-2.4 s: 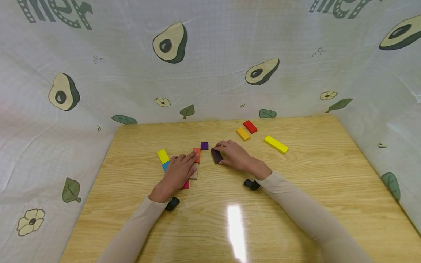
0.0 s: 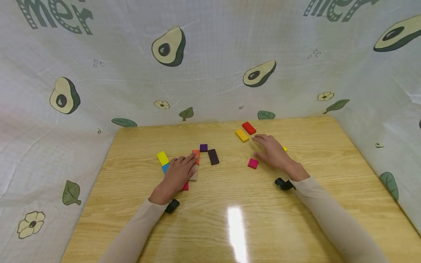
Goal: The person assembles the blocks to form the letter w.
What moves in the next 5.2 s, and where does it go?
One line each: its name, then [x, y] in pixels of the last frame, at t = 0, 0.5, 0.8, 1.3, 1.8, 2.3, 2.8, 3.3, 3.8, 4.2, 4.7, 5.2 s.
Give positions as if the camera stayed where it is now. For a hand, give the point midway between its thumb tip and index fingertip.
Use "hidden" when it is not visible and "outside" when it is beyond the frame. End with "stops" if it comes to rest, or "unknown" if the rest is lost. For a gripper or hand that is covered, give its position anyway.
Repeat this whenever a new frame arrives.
yellow-orange rectangular block: [242, 135] [242, 135] [242, 135] [242, 135] [242, 135] [241, 138] [239, 145] [232, 155] [227, 167] [223, 172] [221, 174] [219, 172]
right hand: [255, 146] [252, 141] [250, 139] [246, 138] [243, 138] [242, 139] [239, 146] [231, 157] [226, 169] [221, 176] [219, 178] [218, 177]

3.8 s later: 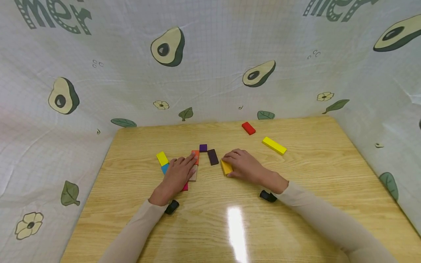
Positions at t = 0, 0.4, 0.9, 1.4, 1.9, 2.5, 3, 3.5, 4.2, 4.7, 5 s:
yellow-orange rectangular block: [227, 167] [222, 173] [220, 175] [218, 173] stops
magenta square block: [253, 163] [253, 163] [253, 163] [253, 163] [253, 163] [253, 163] [253, 163] [253, 163] [250, 164] [238, 173] [232, 179]
left hand: [196, 166] [196, 166] [196, 166] [196, 166] [197, 165] [215, 166] [219, 166] stops
right hand: [226, 169] [221, 176] [218, 178] [217, 177] [217, 176] [234, 161] [246, 158] [252, 165] [252, 168] [240, 177] [233, 182]

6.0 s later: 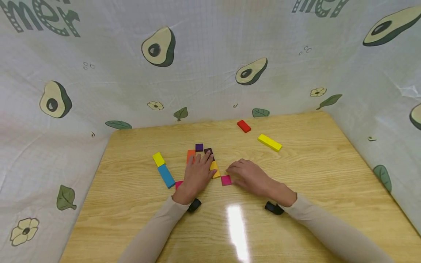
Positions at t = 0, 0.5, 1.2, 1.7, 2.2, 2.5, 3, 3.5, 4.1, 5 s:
long yellow block: [270, 142] [270, 142] [269, 143] [266, 146] [266, 146] [266, 147] [263, 146] [251, 155] [236, 163] [234, 163]
right hand: [231, 179] [258, 157] [277, 150] [271, 154] [270, 149] [270, 147] [266, 150] [253, 157] [238, 166] [236, 167]

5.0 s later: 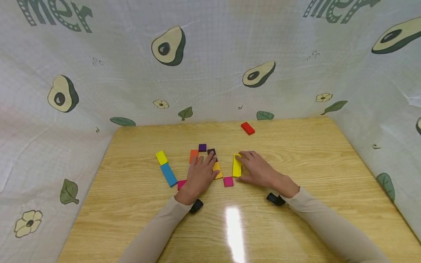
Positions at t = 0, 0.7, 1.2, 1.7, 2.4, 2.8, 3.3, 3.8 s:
red rectangular block: [248, 129] [248, 129] [248, 129] [248, 129] [245, 136] [242, 143] [240, 146] [239, 147]
right hand: [239, 169] [255, 139] [253, 130] [252, 128] [246, 137] [243, 144] [240, 147] [241, 148]

